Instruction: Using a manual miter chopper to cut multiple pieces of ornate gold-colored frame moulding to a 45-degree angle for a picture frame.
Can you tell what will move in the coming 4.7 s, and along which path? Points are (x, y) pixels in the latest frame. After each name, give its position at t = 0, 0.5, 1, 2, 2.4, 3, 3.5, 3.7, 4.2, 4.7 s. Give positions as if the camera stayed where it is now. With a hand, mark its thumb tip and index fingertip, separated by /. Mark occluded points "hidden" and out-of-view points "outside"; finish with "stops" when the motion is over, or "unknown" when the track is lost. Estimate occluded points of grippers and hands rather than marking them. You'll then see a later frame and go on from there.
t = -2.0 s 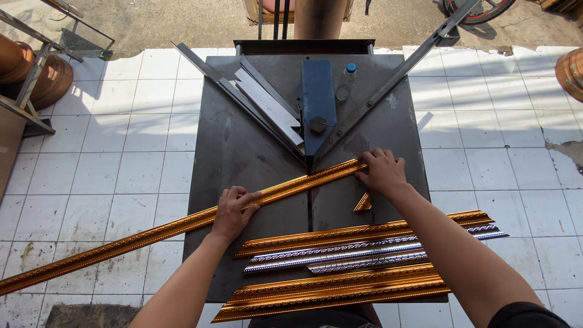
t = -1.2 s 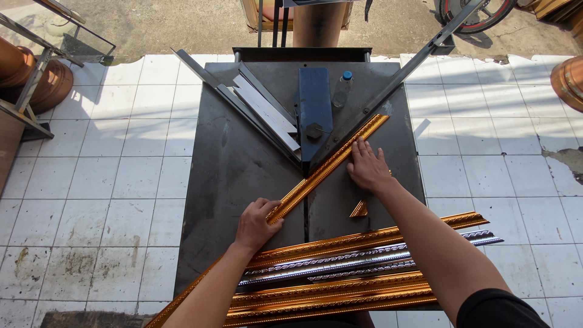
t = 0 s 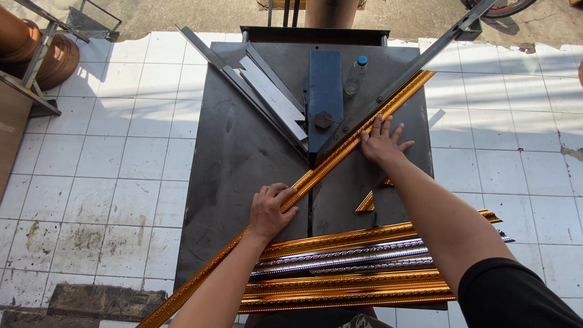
long ornate gold moulding: (302, 186) (305, 186) (306, 183) (313, 177) (314, 178) (324, 168) (324, 170) (324, 172) (326, 167) (334, 126)
left hand: (297, 207)/(295, 191) (297, 204)/(299, 188) (296, 205)/(297, 188) (294, 205)/(297, 190) (295, 205)/(300, 191) (295, 207)/(299, 191) (296, 204)/(296, 198) (293, 207)/(295, 197) (290, 209)/(292, 204) (291, 171)/(293, 168)
right hand: (364, 130)/(379, 116) (331, 170)/(345, 151) (340, 151)/(358, 136) (362, 129)/(379, 112) (334, 155)/(354, 138) (351, 137)/(369, 124) (333, 160)/(356, 138) (332, 162)/(356, 140) (332, 162)/(356, 139) (331, 127)/(355, 106)

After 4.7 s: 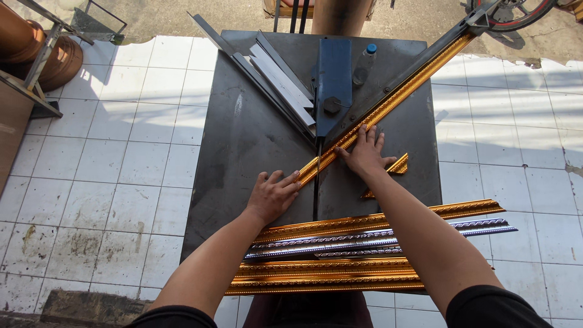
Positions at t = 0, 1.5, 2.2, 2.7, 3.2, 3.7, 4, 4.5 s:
long ornate gold moulding: (342, 146) (426, 184) (375, 251) (384, 255) (566, 285) outside outside outside
short ornate gold moulding: hidden (211, 237) (249, 243) stops
ornate gold moulding: (369, 222) (369, 222) (369, 222) (369, 222) (542, 281) outside outside outside
left hand: (296, 191)/(299, 187) (265, 234)/(289, 207) (250, 263)/(253, 259) (275, 273)/(270, 254) (458, 260)/(475, 242) outside outside outside
right hand: (338, 146)/(363, 125) (330, 239)/(328, 224) (364, 262)/(359, 242) (412, 265)/(410, 255) outside outside outside outside

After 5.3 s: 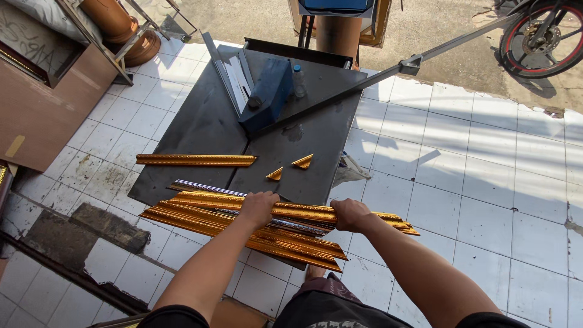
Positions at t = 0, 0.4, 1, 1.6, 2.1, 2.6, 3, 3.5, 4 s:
long ornate gold moulding: (296, 210) (339, 198) outside hidden hidden hidden outside outside outside
ornate gold moulding: (296, 215) (338, 201) hidden hidden hidden hidden hidden hidden hidden
pair of long ornate silver mouldings: (282, 217) (340, 194) outside hidden hidden hidden outside outside outside
left hand: (269, 214)/(276, 203) (308, 208)/(322, 185) outside unknown
right hand: (338, 225)/(333, 214) (388, 228)/(382, 216) outside unknown

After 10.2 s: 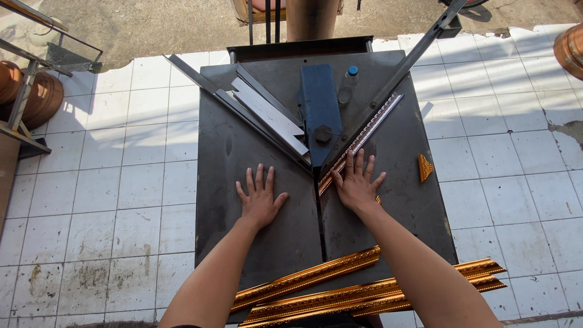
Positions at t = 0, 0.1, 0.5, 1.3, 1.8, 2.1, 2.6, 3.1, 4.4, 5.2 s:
short ornate silver moulding: (362, 142) (362, 142) (360, 141) (361, 141) (360, 142) (361, 142) (360, 142) (360, 142) (360, 142) (355, 116)
left hand: (287, 193)/(273, 169) (287, 193)/(273, 169) (287, 193)/(272, 168) (287, 192)/(272, 168) (287, 192)/(272, 168) (286, 192)/(272, 168) (286, 191)/(271, 168) (287, 192)/(271, 167) (286, 190)/(271, 166) (283, 162)/(270, 140)
right hand: (332, 172)/(349, 152) (332, 172)/(349, 153) (331, 173)/(348, 153) (329, 174)/(347, 152) (329, 175)/(347, 153) (329, 175)/(347, 153) (328, 173)/(347, 152) (329, 173)/(347, 152) (329, 173)/(346, 152) (325, 145)/(343, 126)

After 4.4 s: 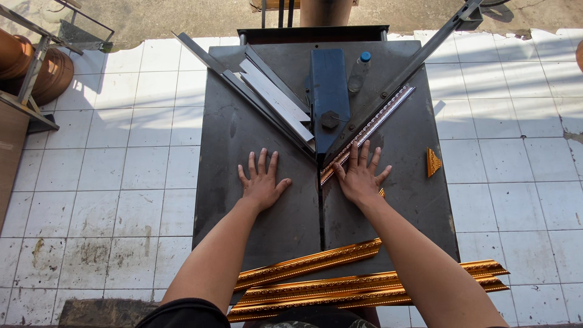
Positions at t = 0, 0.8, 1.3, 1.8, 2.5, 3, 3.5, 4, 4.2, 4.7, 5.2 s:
short ornate silver moulding: (369, 133) (366, 107) (369, 134) (369, 134) (368, 118) (366, 114) (369, 135) (377, 121) (375, 124) (363, 138) (367, 131)
left hand: (290, 179)/(276, 153) (289, 149)/(276, 127) (289, 178)/(277, 154) (290, 178)/(276, 153) (290, 164)/(277, 139) (289, 159)/(276, 135) (324, 153)/(329, 160) (398, 123)/(393, 112) (401, 130)/(394, 113) (399, 125)/(391, 113) (398, 116)/(392, 110)
right hand: (335, 163)/(354, 143) (332, 135)/(352, 116) (335, 164)/(354, 142) (335, 165)/(354, 143) (335, 148)/(354, 128) (333, 144)/(353, 124) (350, 159)/(353, 147) (364, 165)/(365, 159) (370, 163)/(369, 156) (463, 41)/(457, 49) (471, 18)/(473, 20)

